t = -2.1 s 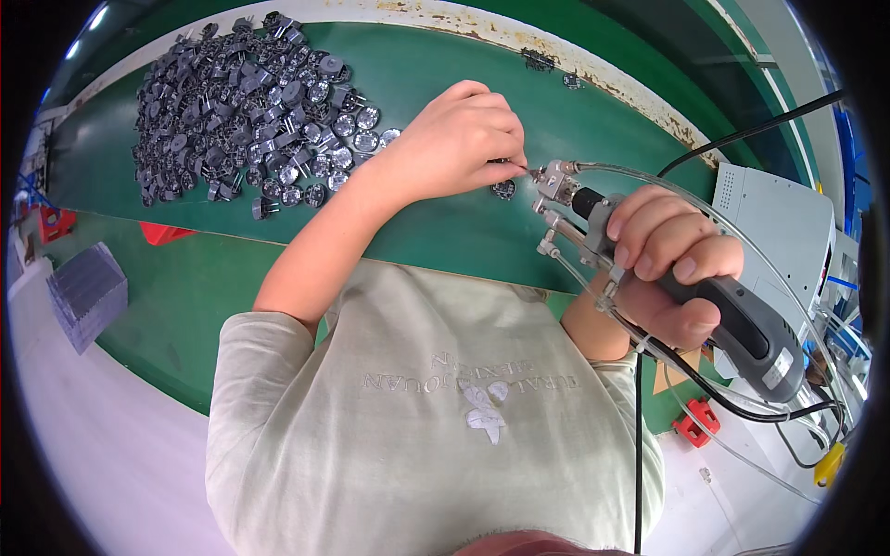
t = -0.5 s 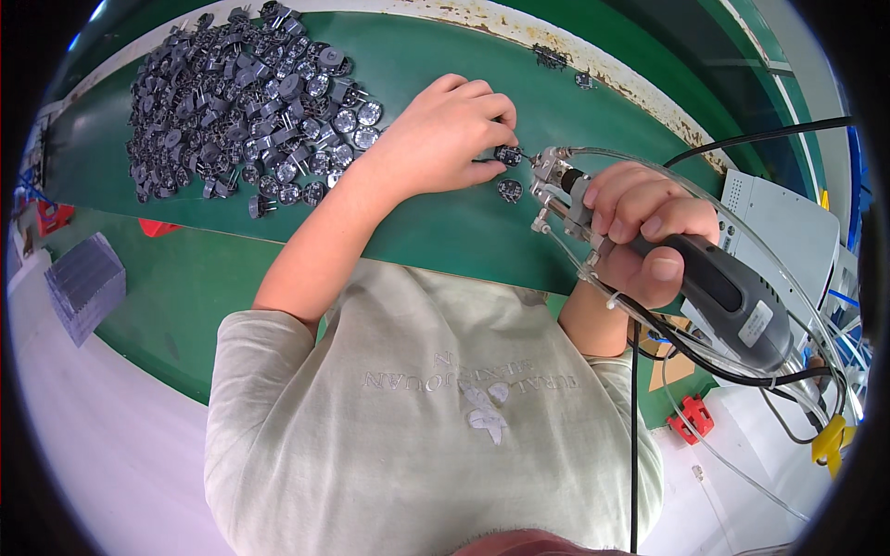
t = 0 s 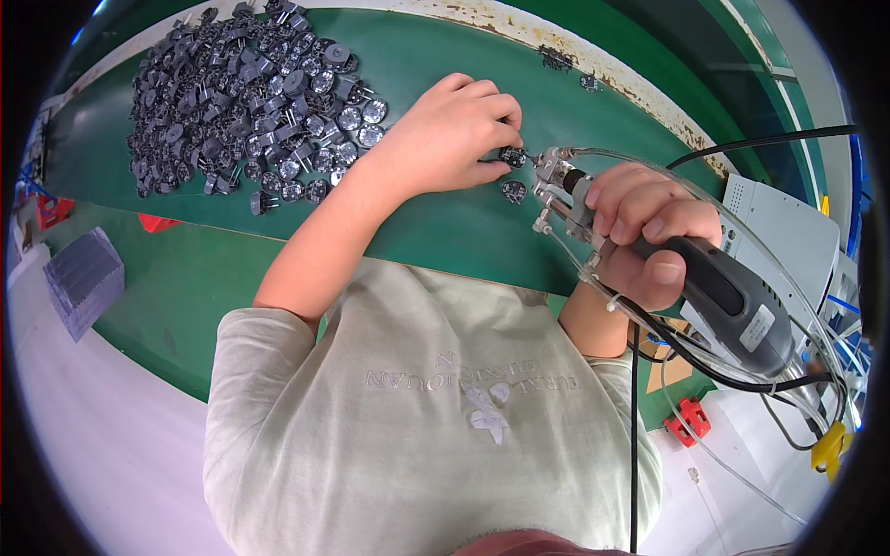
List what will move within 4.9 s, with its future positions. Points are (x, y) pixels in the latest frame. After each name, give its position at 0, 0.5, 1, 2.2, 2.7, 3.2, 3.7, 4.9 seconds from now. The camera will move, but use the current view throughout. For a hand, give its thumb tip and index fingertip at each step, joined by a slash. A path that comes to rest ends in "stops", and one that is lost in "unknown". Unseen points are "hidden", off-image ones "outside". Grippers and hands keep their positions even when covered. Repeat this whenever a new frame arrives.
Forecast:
gray electric screwdriver: (687, 267) (694, 277) (700, 308) (693, 270) (687, 258) (689, 226) (701, 291) (668, 275)
left hand: (498, 167)/(510, 145) (504, 168)/(520, 145) (517, 171)/(514, 158) (497, 164)/(510, 143) stops
right hand: (667, 276)/(655, 226) (670, 313)/(675, 251) (685, 371)/(689, 298) (667, 289)/(668, 233) (647, 260)/(656, 222) (626, 186)/(637, 185) (686, 308)/(676, 254) (600, 272)/(629, 233)

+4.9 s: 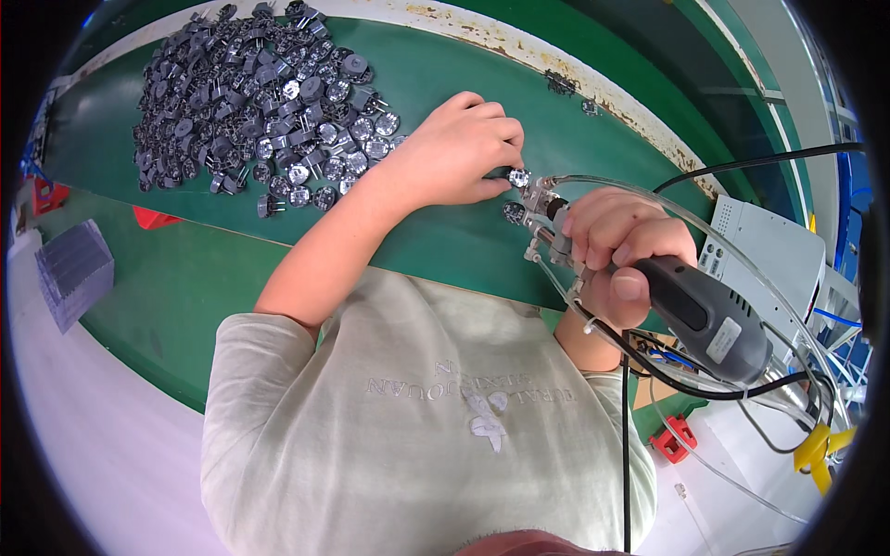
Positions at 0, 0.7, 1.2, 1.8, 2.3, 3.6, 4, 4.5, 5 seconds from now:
gray electric screwdriver: (663, 285) (716, 306) (705, 289) (702, 316) (701, 296) (702, 310) (682, 292) (682, 290) (691, 312)
small gray plug insert: (519, 178) (541, 186) outside stops
small gray plug insert: (515, 213) (515, 213) (515, 213) (527, 198) (519, 182) (518, 183) (520, 183) stops
left hand: (500, 184)/(510, 168) (496, 178)/(505, 163) (530, 103)/(555, 68) (509, 211)/(532, 182) (508, 194)/(520, 168) (503, 193)/(517, 172) (502, 193)/(518, 174) (502, 193)/(518, 174) (511, 198)/(509, 191)
right hand: (603, 282)/(627, 248) (675, 351)/(691, 268) (630, 272)/(669, 249) (666, 326)/(687, 293) (675, 297)/(681, 266) (676, 328)/(681, 283) (661, 302)/(656, 265) (663, 301)/(658, 261) (670, 337)/(679, 291)

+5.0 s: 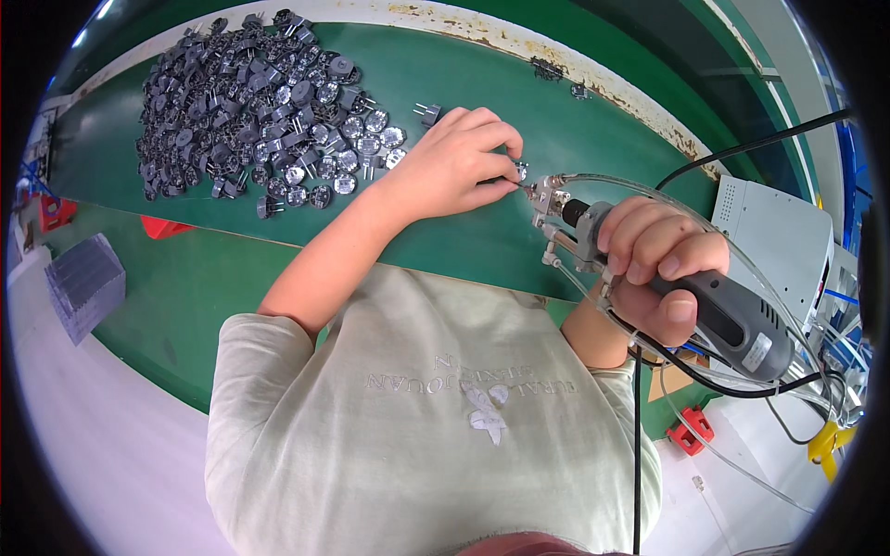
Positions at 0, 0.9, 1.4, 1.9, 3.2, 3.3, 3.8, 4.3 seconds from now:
gray electric screwdriver: (688, 288) (677, 261) (665, 265) (682, 272) (702, 274) (700, 276) (686, 268) (679, 263)
small gray plug insert: (431, 114) (431, 114) (431, 114) (431, 114) (505, 168) stops
left hand: (505, 187)/(502, 179) (498, 183)/(516, 160) (499, 183)/(514, 162) (499, 183)/(511, 164) (503, 178)/(511, 145) (498, 180)/(511, 147) (495, 182)/(514, 153) (494, 182)/(514, 160)
right hand: (666, 315)/(674, 266) (655, 280)/(651, 235) (612, 278)/(634, 235) (608, 293)/(640, 249) (679, 305)/(687, 249) (669, 290)/(683, 248) (651, 277)/(658, 234) (643, 273)/(650, 226)

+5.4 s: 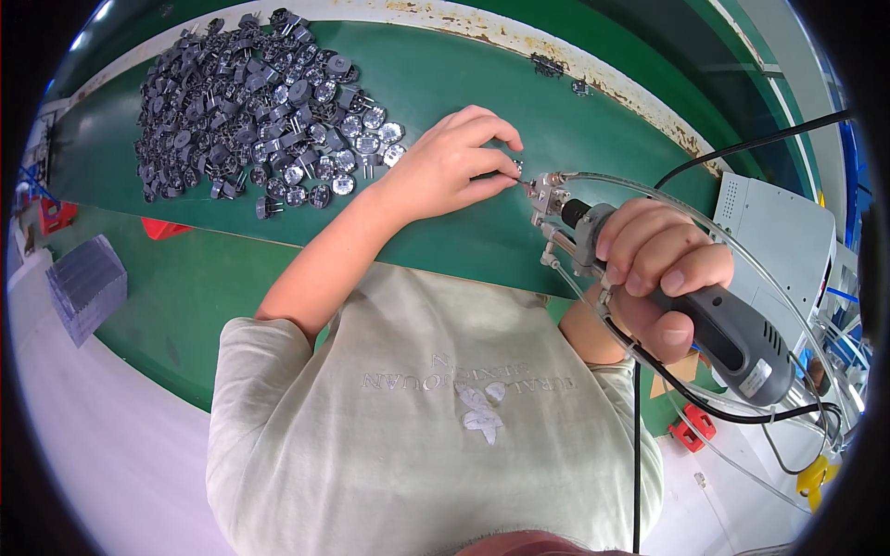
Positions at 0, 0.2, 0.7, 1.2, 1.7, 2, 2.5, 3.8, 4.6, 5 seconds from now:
gray electric screwdriver: (688, 296) (686, 298) (686, 267) (679, 261) (672, 255) (676, 248) (677, 273) (669, 274) stops
left hand: (506, 183)/(507, 173) (505, 184)/(505, 175) (499, 186)/(513, 154) stops
right hand: (655, 344)/(680, 282) (649, 345)/(672, 282) (653, 285)/(665, 236) (641, 279)/(657, 230) (593, 227)/(629, 215) (613, 244)/(632, 219) (648, 288)/(653, 243) (615, 285)/(638, 241) (635, 296)/(639, 246) (637, 310)/(643, 246)

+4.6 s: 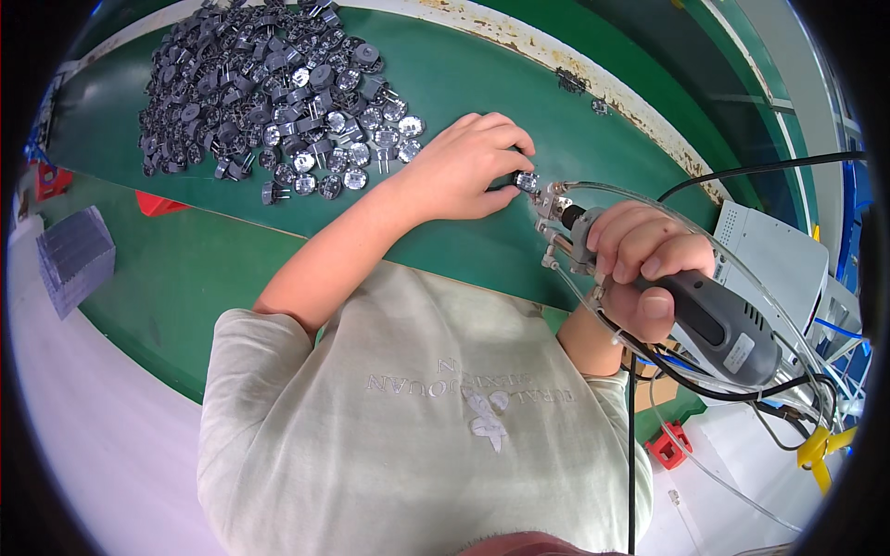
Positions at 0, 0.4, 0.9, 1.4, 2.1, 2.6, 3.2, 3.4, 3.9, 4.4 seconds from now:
gray electric screwdriver: (677, 295) (678, 291) (669, 287) (648, 282) (713, 307) (715, 297) (714, 308) (714, 312) (718, 307) (712, 298)
small gray plug insert: (526, 181) (526, 181) (526, 181) (527, 183) outside hidden hidden hidden hidden hidden
small gray plug insert: hidden hidden hidden hidden hidden (507, 151) (525, 157) (531, 158) (544, 162) (534, 176)
left hand: (510, 189)/(524, 170) (511, 191)/(527, 170) (508, 190)/(526, 170) (512, 192)/(524, 175) (439, 133)/(432, 71) (505, 191)/(530, 115) (538, 181)/(550, 168) (535, 186)/(553, 175) (532, 183)/(529, 170) (522, 187)/(535, 161)
right hand: (649, 313)/(653, 266) (651, 327)/(656, 266) (629, 315)/(647, 264) (562, 268)/(608, 250) (686, 327)/(692, 276) (689, 318)/(692, 261) (684, 321)/(691, 271) (686, 324)/(693, 279) (686, 323)/(697, 277) (681, 301)/(688, 263)

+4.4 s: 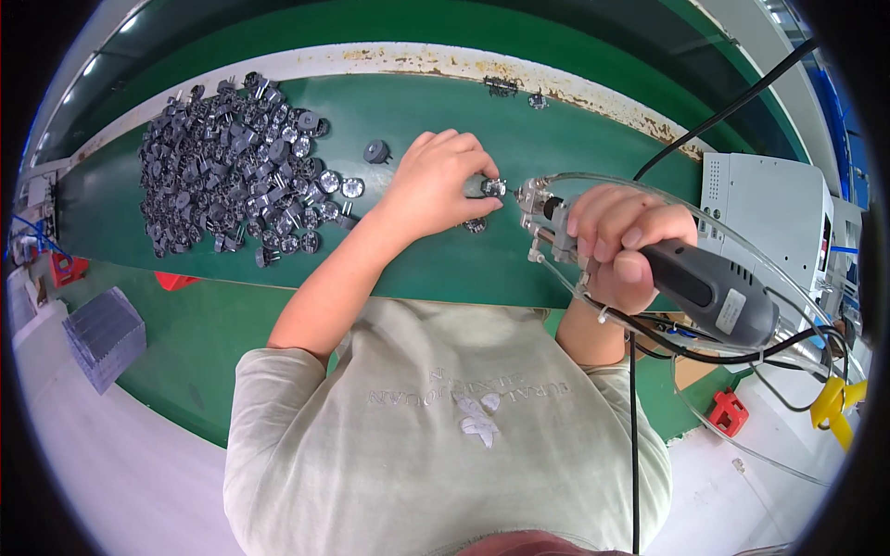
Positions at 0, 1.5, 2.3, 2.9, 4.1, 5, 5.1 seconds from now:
gray electric screwdriver: (665, 267) (682, 294) (642, 264) (642, 264) (615, 250) (674, 273) (667, 269)
small gray plug insert: (494, 188) (494, 187) (495, 189) (493, 190) (487, 194) outside outside
left hand: (484, 201)/(490, 173) (483, 204)/(489, 175) (488, 199)/(499, 178) (488, 200)/(497, 180) (488, 204)/(500, 186) (438, 188)/(458, 161) (442, 189)/(459, 162)
right hand: (623, 280)/(632, 236) (647, 302)/(649, 258) (600, 271)/(607, 240) (598, 272)/(607, 240) (508, 237)/(545, 226) (617, 289)/(638, 242) (605, 287)/(630, 241)

